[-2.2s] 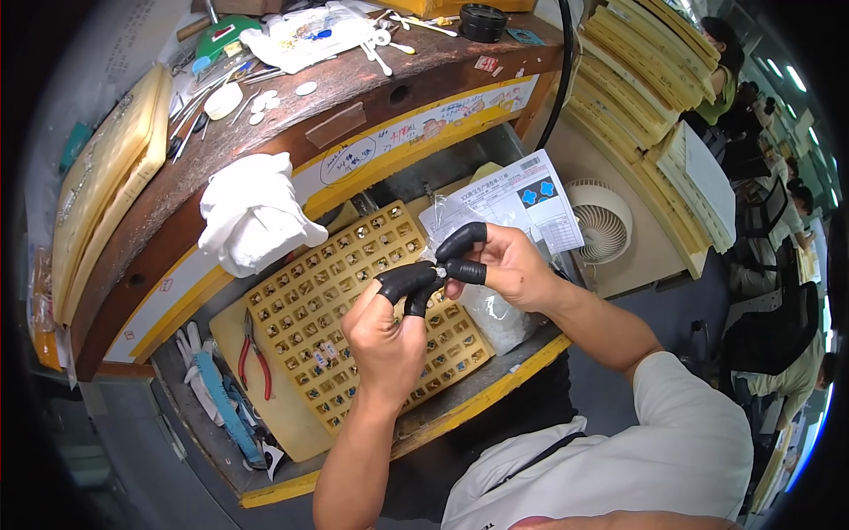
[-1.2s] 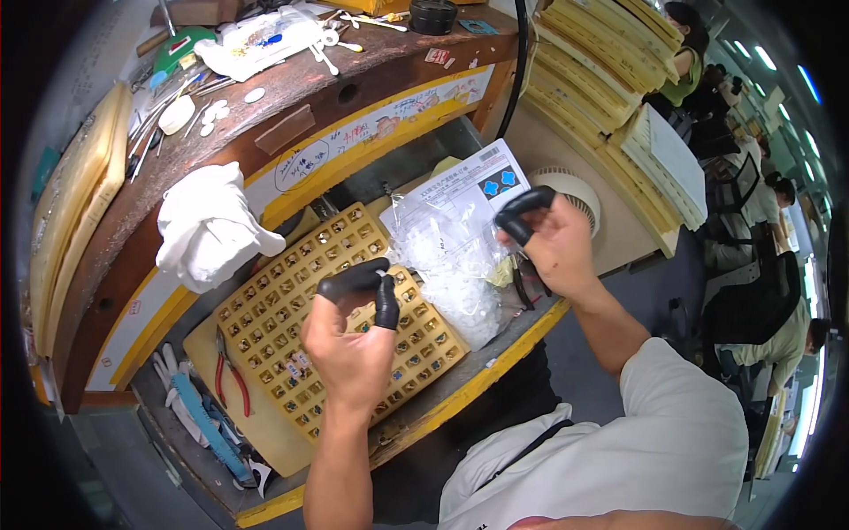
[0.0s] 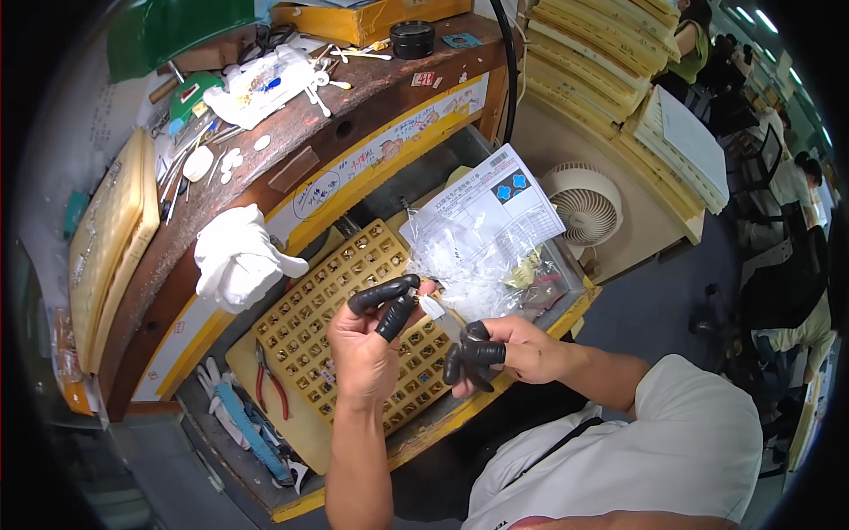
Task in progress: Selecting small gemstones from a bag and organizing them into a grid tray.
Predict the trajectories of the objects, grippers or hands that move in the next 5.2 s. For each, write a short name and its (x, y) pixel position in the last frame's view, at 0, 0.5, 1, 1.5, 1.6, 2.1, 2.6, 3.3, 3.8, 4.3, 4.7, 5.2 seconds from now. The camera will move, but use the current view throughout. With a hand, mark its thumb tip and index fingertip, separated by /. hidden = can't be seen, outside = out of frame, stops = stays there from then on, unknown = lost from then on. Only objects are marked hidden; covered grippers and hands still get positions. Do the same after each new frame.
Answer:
black-handled pliers with white tips: (464, 338) (457, 344) (455, 346) (456, 347) (456, 348) (454, 351) (545, 261) (555, 276) hidden hidden hidden hidden
clear plastic bag of gemstones: (470, 268) (470, 268) (470, 268) (470, 268) (470, 268) (470, 268) (470, 268) (470, 268) (470, 268) (470, 280) (471, 286) (470, 278)
small gold jewelry setting: (414, 290) (413, 299) (412, 301) (415, 302) (415, 303) (400, 302) hidden hidden hidden hidden hidden hidden
left hand: (403, 304)/(401, 285) (402, 310)/(401, 293) (400, 311)/(401, 293) (403, 313)/(403, 295) (403, 314)/(403, 296) (391, 311)/(388, 292) (384, 339)/(393, 321) (368, 353)/(368, 343) (383, 345)/(377, 338) (434, 328)/(426, 321) (440, 327)/(429, 324) (430, 302)/(416, 289)
right hand: (476, 348)/(459, 366) (476, 350)/(453, 375) (472, 352)/(455, 378) (471, 353)/(466, 382) (471, 355)/(469, 384) (472, 350)/(465, 377) (552, 272)/(533, 283) (559, 293)/(569, 283) (514, 262)/(514, 254) (498, 258)/(497, 249) (491, 274)/(493, 267) (503, 264)/(507, 258)

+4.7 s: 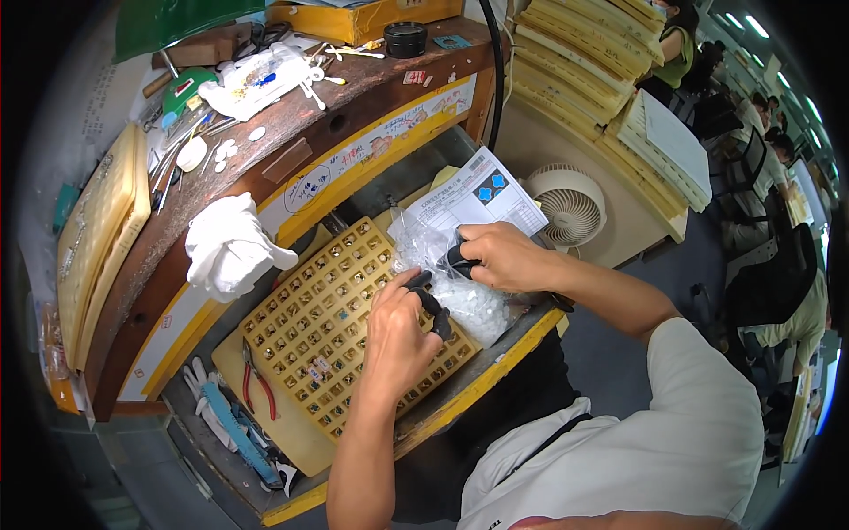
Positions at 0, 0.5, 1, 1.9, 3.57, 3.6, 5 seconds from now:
clear plastic bag of gemstones: (459, 281) (458, 273) (462, 270) (466, 243) stops
small gold jewelry setting: hidden (420, 283) (420, 282) (399, 280) (413, 281) stops
left hand: (428, 323)/(418, 319) (418, 298)/(405, 285) (418, 296)/(409, 280) (394, 292)/(384, 279) (400, 303)/(396, 285) (400, 304)/(396, 285) (404, 307)/(406, 288)
right hand: (478, 271)/(480, 263) (490, 261)/(494, 255) (513, 257)/(516, 250) (439, 269)/(432, 262) (427, 278)/(421, 284) stops

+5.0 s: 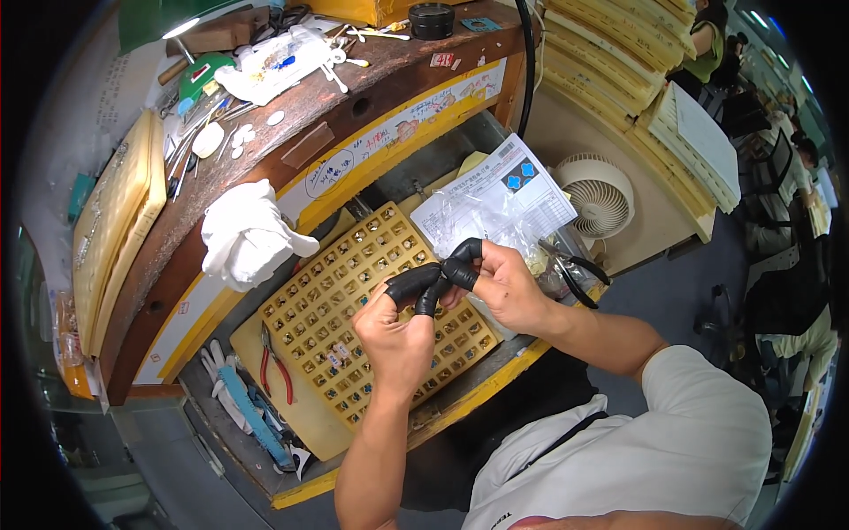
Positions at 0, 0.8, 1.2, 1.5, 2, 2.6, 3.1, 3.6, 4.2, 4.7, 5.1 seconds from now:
black-handled pliers with white tips: (568, 266) (568, 266) (568, 266) (568, 266) (570, 259) (599, 247) (466, 342) (457, 345) (461, 347) (476, 334) (552, 274)
small gold jewelry setting: (442, 273) (438, 274) (437, 282) (439, 275) (429, 277) (427, 282) (425, 287) (414, 296) (423, 301) (391, 289) (389, 316)
left hand: (427, 296)/(430, 277) (425, 292)/(422, 276) (421, 296)/(420, 283) (421, 297)/(421, 276) (425, 290)/(416, 277) (420, 285)/(417, 269) (415, 304)/(407, 281) (405, 311)/(402, 285) (413, 315)/(409, 288) (380, 306)/(376, 283) (365, 337)/(377, 312)
right hand: (453, 273)/(447, 276) (458, 279)/(441, 264) (466, 287)/(439, 278) (462, 285)/(444, 270) (569, 282)/(573, 267) (597, 278)/(595, 263) (488, 355)/(462, 376) (476, 355)/(457, 382) (476, 355)/(478, 389) (499, 336)/(474, 365) (565, 283)/(543, 297)

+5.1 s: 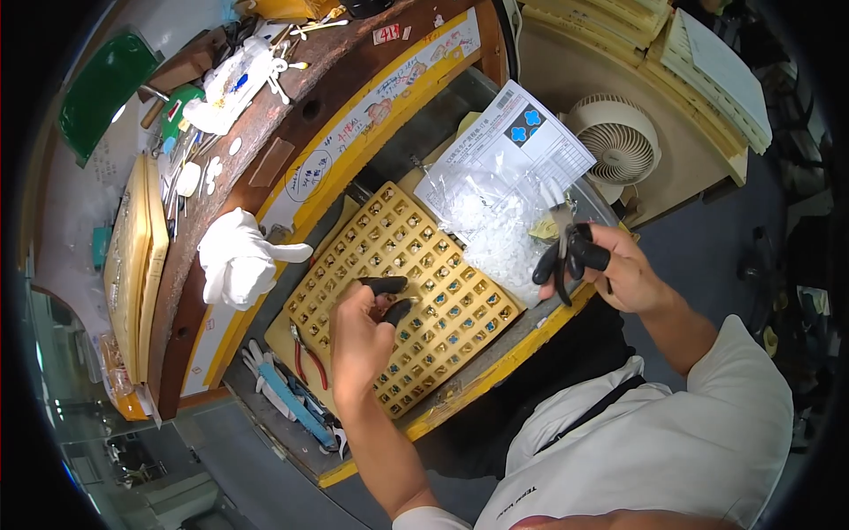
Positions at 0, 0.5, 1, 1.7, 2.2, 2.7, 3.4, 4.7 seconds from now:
black-handled pliers with white tips: (565, 238) (607, 224) (581, 198) (606, 229) stops
clear plastic bag of gemstones: (488, 228) (488, 228) (488, 228) (500, 230) (506, 233) (511, 230) (514, 246) (481, 191)
left hand: (387, 318)/(395, 293) (380, 334)/(380, 325) (390, 324)/(385, 315) (464, 256)/(460, 241) (472, 252)/(463, 231) (476, 247)/(465, 242) (461, 242)/(448, 214) (387, 260)/(360, 243)
right hand: (579, 248)/(557, 264) (624, 253)/(634, 244) (581, 213)/(584, 202) (534, 192)/(529, 181) (528, 196)/(527, 180) (546, 186)/(539, 173) (511, 217)/(499, 207) (418, 201)/(399, 187)

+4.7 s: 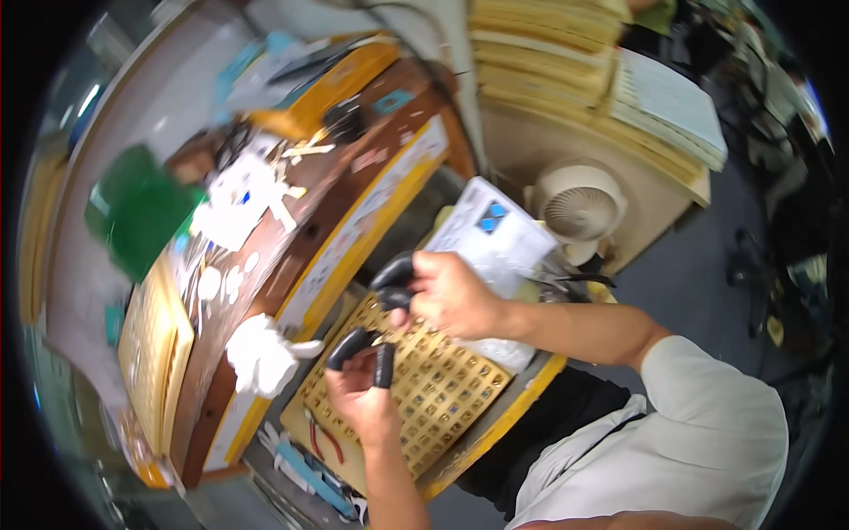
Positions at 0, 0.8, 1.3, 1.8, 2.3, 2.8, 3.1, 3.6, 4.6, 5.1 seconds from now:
small gold jewelry setting: (378, 339) (395, 351) (397, 354) (401, 355) (402, 354) (407, 353) stops
left hand: (381, 353)/(356, 342) (379, 367)/(374, 362) (394, 365)/(378, 357) (396, 367)/(386, 359) (396, 365)/(388, 358) (401, 367)/(391, 353) (398, 366)/(388, 356) (397, 367)/(388, 355) (399, 364)/(389, 356) (398, 372)/(392, 358)
right hand: (401, 301)/(384, 291) (413, 349)/(404, 342) (420, 364)/(403, 351) (428, 365)/(407, 351) (430, 364)/(414, 353) (420, 345)/(413, 347) (418, 342)/(405, 340) (418, 335)/(407, 332) (420, 335)/(414, 338) (420, 337)/(415, 341)

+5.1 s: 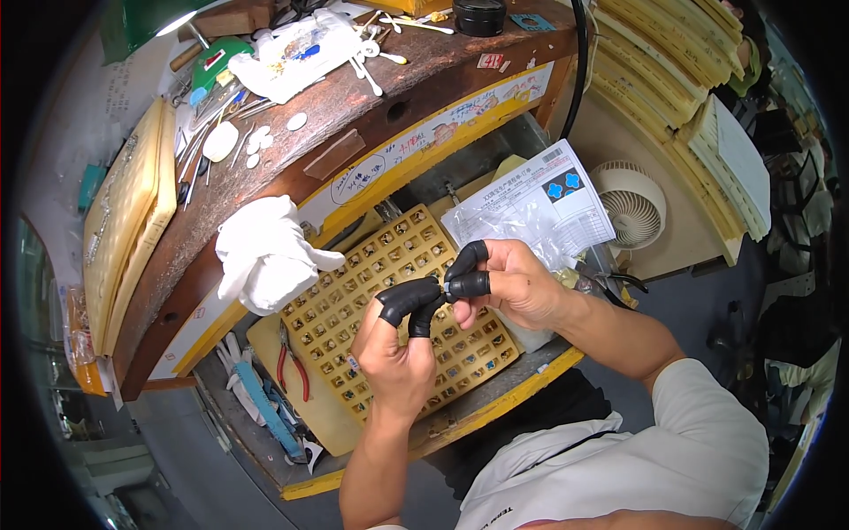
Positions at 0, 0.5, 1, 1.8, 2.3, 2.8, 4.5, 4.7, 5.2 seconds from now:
black-handled pliers with white tips: (608, 284) (608, 284) (608, 284) (608, 284) (608, 284) (608, 284) (485, 354) (485, 356) (548, 321)
small gold jewelry setting: (443, 286) (446, 293) (440, 284) (436, 282) (438, 284) (418, 285) (453, 308) (452, 313) (399, 322)
left hand: (421, 312)/(426, 295) (418, 315)/(431, 296) (426, 305)/(423, 289) (426, 303)/(420, 285) (428, 304)/(424, 285) (421, 300)/(402, 280) (444, 328)/(445, 295) (445, 331)/(448, 301) (395, 336)/(391, 319)
right hand: (465, 280)/(456, 283) (465, 290)/(461, 287) (464, 288)/(445, 279) (467, 291)/(441, 280) (459, 279)/(453, 263) (472, 284)/(471, 280) (505, 360)/(491, 382) (505, 367)/(497, 394) (557, 323)/(536, 331)

